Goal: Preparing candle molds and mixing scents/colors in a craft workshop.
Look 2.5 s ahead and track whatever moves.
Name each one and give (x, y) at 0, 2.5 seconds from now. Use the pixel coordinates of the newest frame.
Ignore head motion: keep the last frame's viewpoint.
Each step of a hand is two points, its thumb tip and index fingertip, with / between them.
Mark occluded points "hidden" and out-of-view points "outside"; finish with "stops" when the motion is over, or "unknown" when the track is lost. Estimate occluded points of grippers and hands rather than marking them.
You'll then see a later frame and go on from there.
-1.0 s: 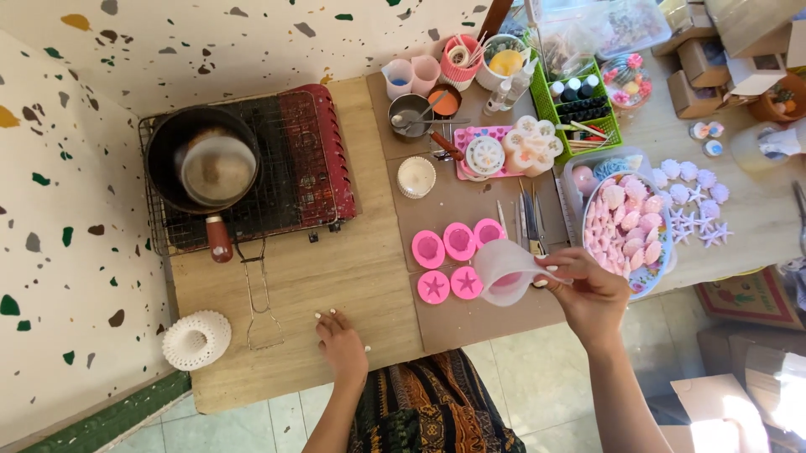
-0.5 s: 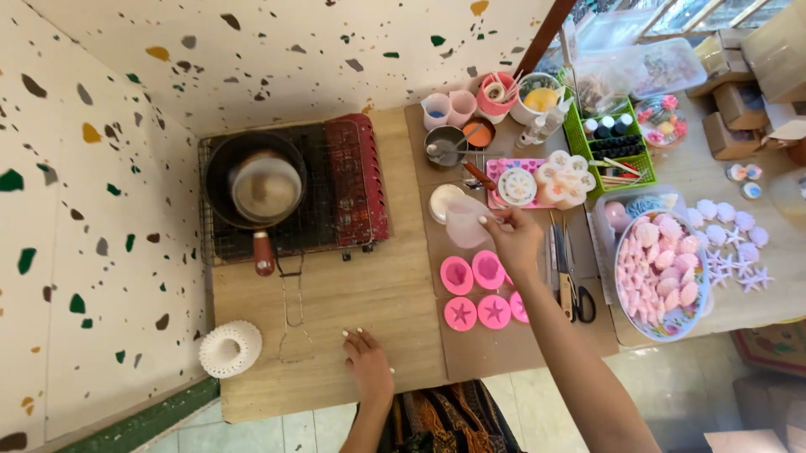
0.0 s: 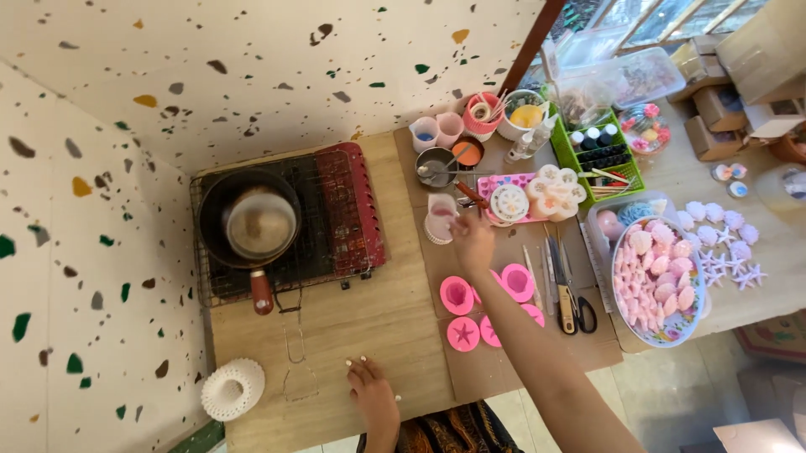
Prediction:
left hand: (375, 379)/(362, 356) (558, 361)/(555, 362)
right hand: (452, 223)/(460, 219) (669, 420)/(674, 417)

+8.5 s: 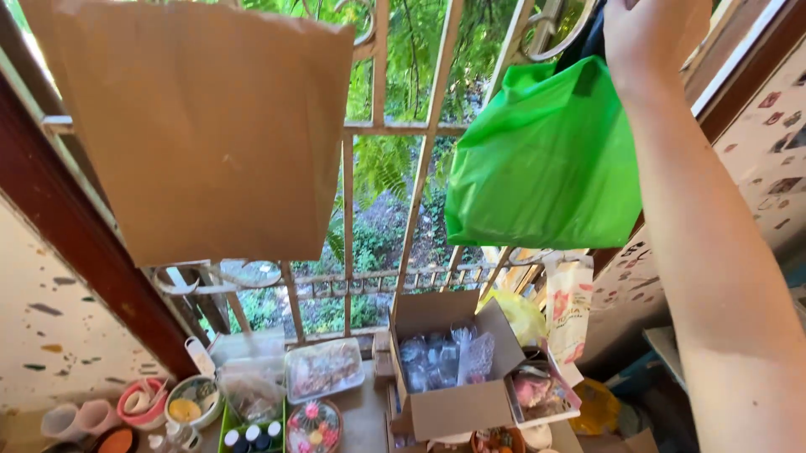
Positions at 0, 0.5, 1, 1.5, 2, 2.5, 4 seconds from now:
green plastic bag with black handles: hidden hidden (552, 148) (585, 166) (577, 155) (572, 156) (562, 326)
clear plastic packet with white contents: hidden hidden hidden hidden hidden (646, 98) outside

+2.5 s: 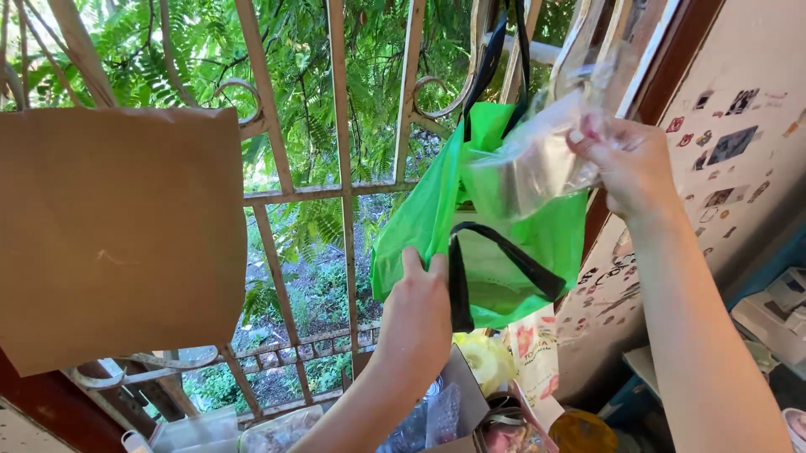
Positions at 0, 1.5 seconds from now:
green plastic bag with black handles: (479, 220) (451, 432)
clear plastic packet with white contents: (542, 157) outside
left hand: (428, 319)/(431, 269) outside
right hand: (574, 138)/(579, 130) outside

